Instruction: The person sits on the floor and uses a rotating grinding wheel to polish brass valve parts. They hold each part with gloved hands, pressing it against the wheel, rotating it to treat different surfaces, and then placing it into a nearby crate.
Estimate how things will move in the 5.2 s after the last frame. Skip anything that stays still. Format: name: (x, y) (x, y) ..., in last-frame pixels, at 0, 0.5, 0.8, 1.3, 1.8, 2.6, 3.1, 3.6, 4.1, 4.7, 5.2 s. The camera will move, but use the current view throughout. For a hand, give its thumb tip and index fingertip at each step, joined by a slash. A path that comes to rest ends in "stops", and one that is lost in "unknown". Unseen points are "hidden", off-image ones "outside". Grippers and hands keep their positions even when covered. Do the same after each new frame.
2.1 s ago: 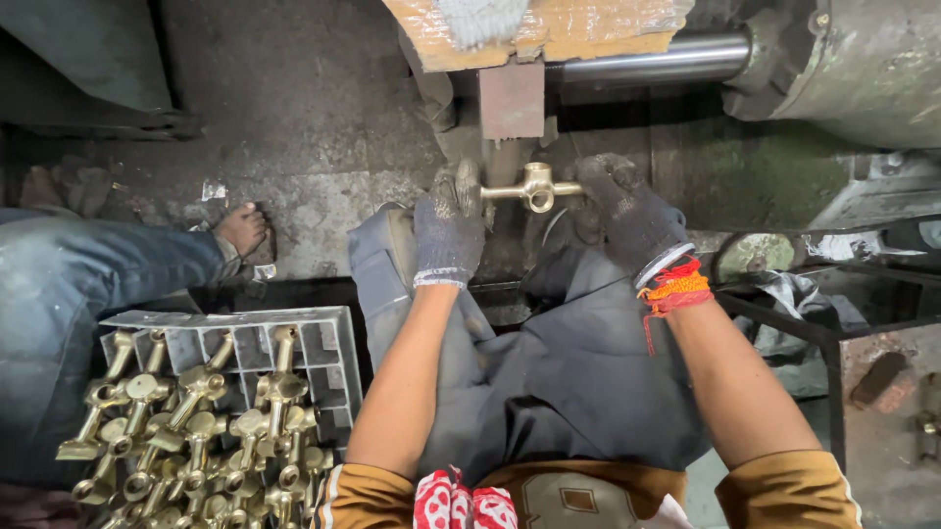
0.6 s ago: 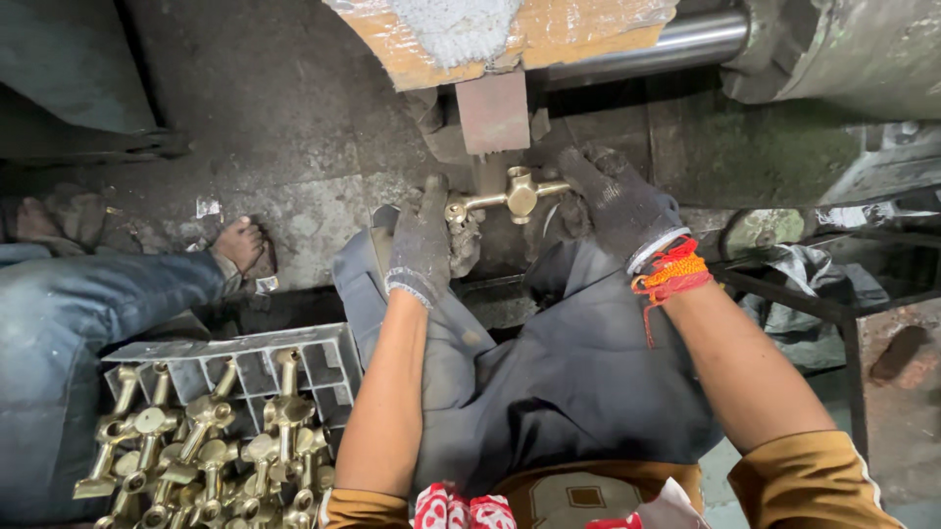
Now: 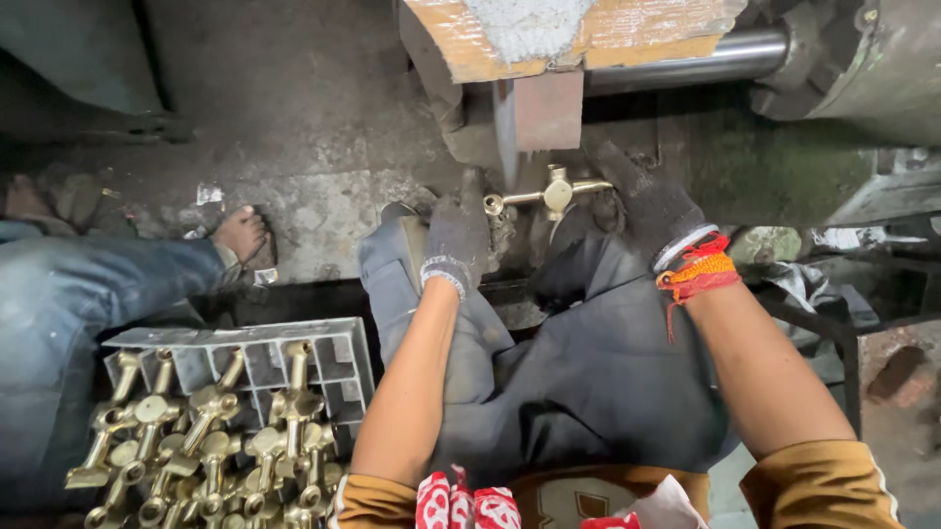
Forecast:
brass valve body: (556, 193) (557, 247) (632, 453) (669, 475) (659, 472) (640, 459) (628, 453) (608, 462) (597, 405) (563, 191) (559, 180)
left hand: (468, 188)/(480, 213) (464, 210)/(460, 184) (553, 292)/(614, 280) (654, 323)/(658, 259) (667, 346)/(644, 277) (638, 317)/(643, 283) (624, 320)/(614, 265) (576, 309)/(616, 295) (541, 278)/(529, 242) (455, 226)/(467, 178) (469, 170)/(504, 204)
right hand: (602, 197)/(595, 149) (616, 272)/(631, 244) outside/(649, 504) outside outside outside/(608, 516) outside/(601, 490) outside (588, 488)/(594, 485) (616, 184)/(608, 171) (590, 169)/(599, 186)

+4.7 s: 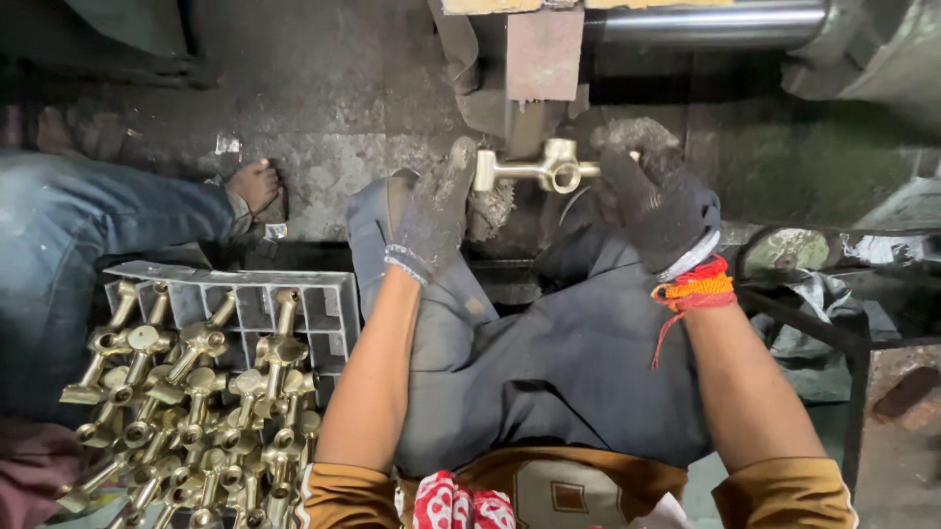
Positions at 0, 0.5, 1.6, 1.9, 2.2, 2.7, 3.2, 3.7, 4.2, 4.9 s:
brass valve body: (557, 169) (551, 154) (553, 176) (577, 268) (610, 445) (612, 465) (606, 469) (647, 467) (632, 473) (625, 470)
left hand: (451, 202)/(465, 153) (463, 139)/(497, 180) (470, 163)/(493, 196) (465, 218)/(478, 186) (563, 298)/(576, 257) (579, 318)/(588, 274) (548, 312)/(564, 274) (610, 357)/(661, 351) (604, 361)/(655, 354) (622, 382)/(679, 388)
right hand: (605, 160)/(600, 148) (580, 143)/(588, 161) (595, 193)/(589, 161) (620, 306)/(634, 299) outside/(591, 503) outside outside outside/(596, 485) outside outside/(552, 460)

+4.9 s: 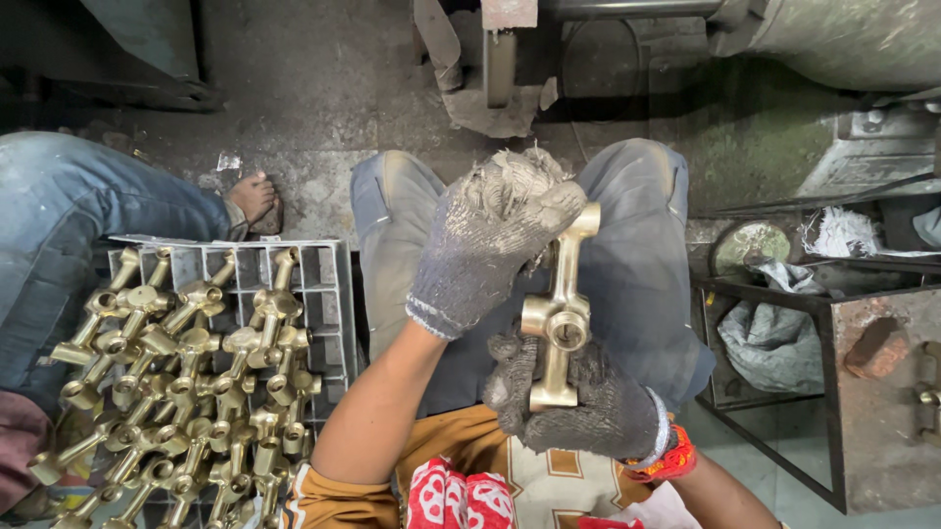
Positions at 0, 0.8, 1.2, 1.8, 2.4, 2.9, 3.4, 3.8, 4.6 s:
brass valve body: (560, 316) (558, 316) (544, 271) (513, 152) (512, 163) (517, 158) (497, 213) (552, 316) (568, 336)
left hand: (547, 226)/(582, 196) (519, 227)/(542, 172) (484, 195)/(503, 173) (444, 157)/(449, 153) (464, 177)/(461, 161) (474, 185)/(465, 149) (425, 149)/(433, 147) (524, 191)/(529, 136) (544, 207)/(559, 158)
right hand: (533, 439)/(505, 349) (542, 415)/(505, 362) (576, 350)/(557, 303) (548, 132)/(541, 125) (544, 121)/(535, 134) (555, 115)/(544, 125) (514, 275)/(531, 223) (510, 426)/(554, 368) (528, 454)/(567, 398)

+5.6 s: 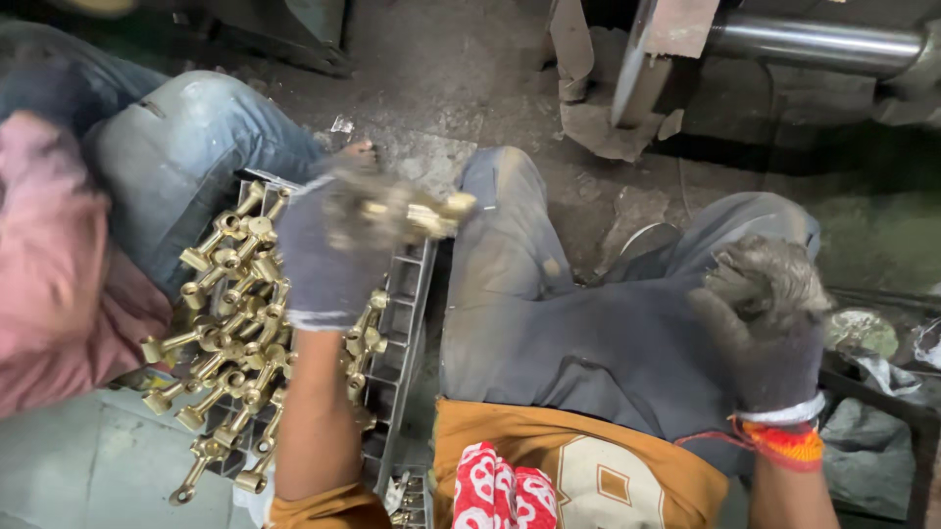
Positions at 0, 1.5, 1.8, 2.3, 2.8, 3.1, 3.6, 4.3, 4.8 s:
brass valve body: outside outside outside outside outside outside outside (595, 292) (597, 331)
left hand: (407, 185)/(382, 177) (390, 216)/(384, 220) (441, 233)/(428, 228) (501, 215)/(494, 207) (505, 203)/(501, 199) (503, 204)/(503, 202) (537, 196)/(551, 180) (559, 228)/(577, 201) (579, 266)/(603, 238)
right hand: (692, 292)/(726, 266) (746, 262)/(745, 276) (793, 271)/(794, 268) outside outside outside outside (586, 377)/(581, 340) (561, 441)/(595, 416)

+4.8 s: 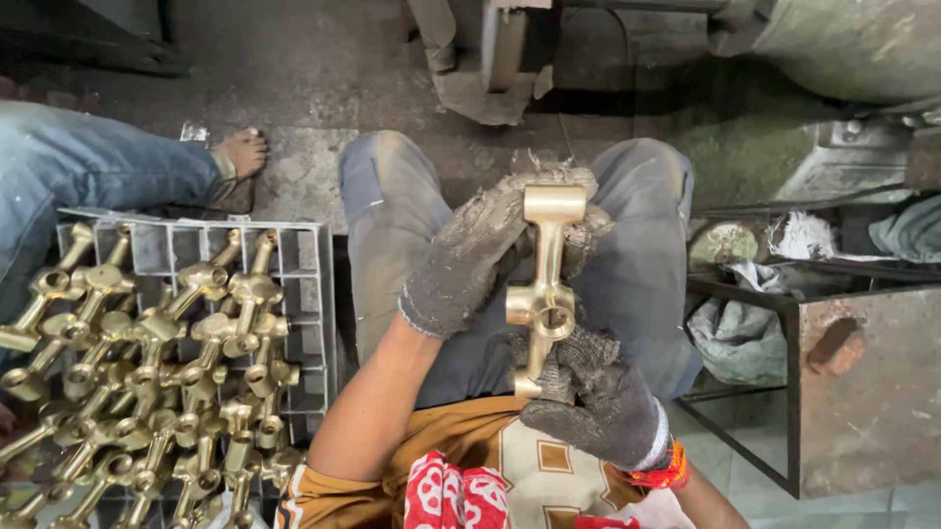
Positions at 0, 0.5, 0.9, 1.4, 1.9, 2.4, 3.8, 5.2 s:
brass valve body: (543, 303) (537, 303) (529, 301) (511, 295) (499, 296) (519, 300) (542, 319) (527, 310)
left hand: (511, 240)/(530, 208) (514, 242)/(529, 201) (503, 220)/(523, 189) (478, 213)/(495, 183) (465, 228)/(477, 195) (471, 237)/(489, 207) (513, 229)/(526, 184) (513, 230)/(511, 184)
right hand: (527, 418)/(554, 384) (541, 401)/(518, 336) (535, 406)/(522, 347) (543, 389)/(500, 338) (533, 386)/(491, 341) (546, 397)/(510, 337) (553, 414)/(516, 365) (521, 437)/(505, 373)

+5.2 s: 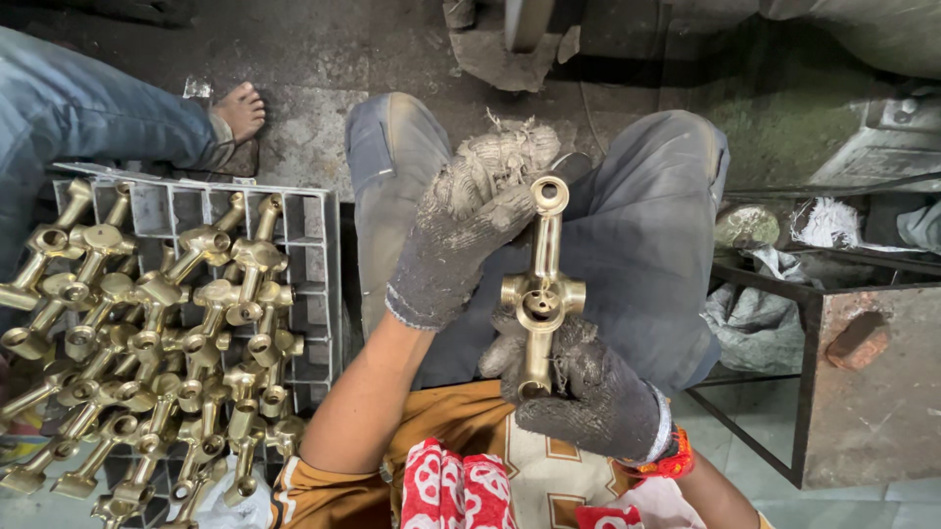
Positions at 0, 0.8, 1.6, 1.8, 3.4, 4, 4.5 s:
brass valve body: (543, 295) (540, 291) (551, 301) (554, 307) (514, 167) (493, 124) (458, 120)
reddish-brown polishing compound block: (857, 341) (857, 341) (857, 341) (857, 341) (857, 341) (917, 275) (536, 117)
left hand: (529, 203)/(530, 153) (521, 209)/(526, 163) (461, 221)/(486, 183) (466, 247)/(479, 208) (487, 120)/(488, 110) (460, 124)/(483, 79) (433, 118)/(444, 81)
right hand: (525, 423)/(510, 356) (522, 413)/(510, 337) (549, 418)/(505, 341) (560, 426)/(518, 351) (815, 265)/(833, 275) (907, 293)/(895, 266) (523, 149)/(567, 69)

